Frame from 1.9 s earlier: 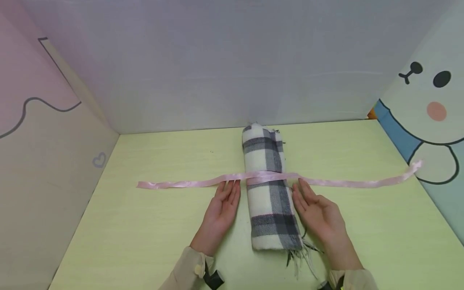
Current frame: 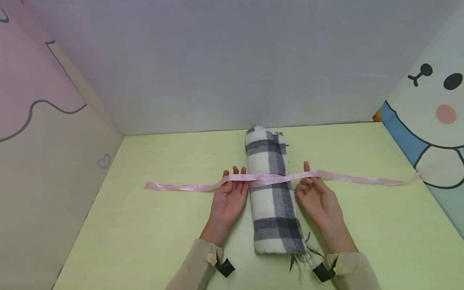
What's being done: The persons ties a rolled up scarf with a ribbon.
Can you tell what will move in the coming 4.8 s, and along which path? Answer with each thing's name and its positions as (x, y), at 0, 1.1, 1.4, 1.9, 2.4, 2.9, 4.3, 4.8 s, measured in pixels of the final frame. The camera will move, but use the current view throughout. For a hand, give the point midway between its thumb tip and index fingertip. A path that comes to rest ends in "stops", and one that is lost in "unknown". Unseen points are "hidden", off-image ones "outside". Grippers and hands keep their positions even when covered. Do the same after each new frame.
left hand: (227, 174) (222, 174) (221, 173) (219, 169) (224, 165) (235, 167) (258, 160) (264, 162)
right hand: (308, 169) (321, 172) (325, 170) (329, 168) (320, 166) (312, 164) (283, 163) (274, 169)

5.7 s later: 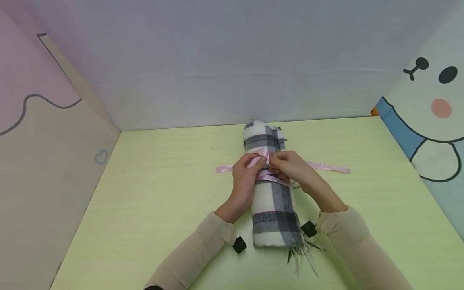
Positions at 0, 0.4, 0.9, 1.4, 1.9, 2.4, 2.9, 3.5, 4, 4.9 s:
right hand: (271, 166) (274, 154) (266, 151) (270, 149) (272, 143) (278, 143) (287, 138) (293, 142) (310, 138) (306, 151)

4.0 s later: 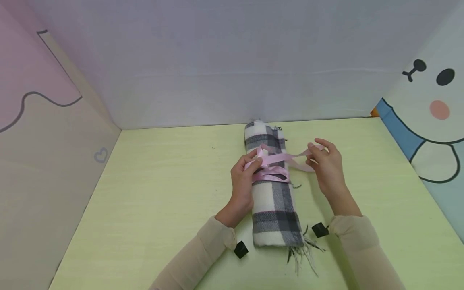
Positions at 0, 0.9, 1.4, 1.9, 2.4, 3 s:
right hand: (310, 141) (306, 154) (288, 151) (271, 153) (278, 147) (278, 130)

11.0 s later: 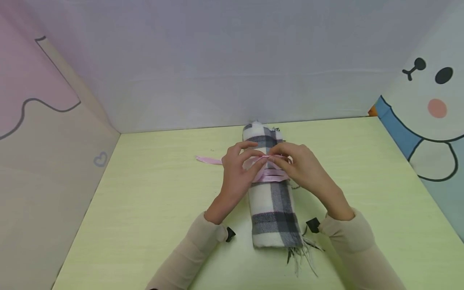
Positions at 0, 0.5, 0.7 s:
right hand: (268, 159) (278, 163) (278, 169)

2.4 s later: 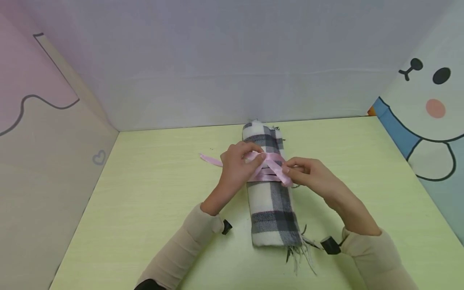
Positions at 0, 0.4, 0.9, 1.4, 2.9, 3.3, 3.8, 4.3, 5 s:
left hand: (263, 154) (259, 158) (258, 158) (261, 167) (235, 182) (227, 182) (217, 183) (209, 183) (197, 182)
right hand: (282, 171) (289, 178) (309, 185) (308, 188) (318, 187) (324, 187) (333, 188) (340, 188) (351, 185)

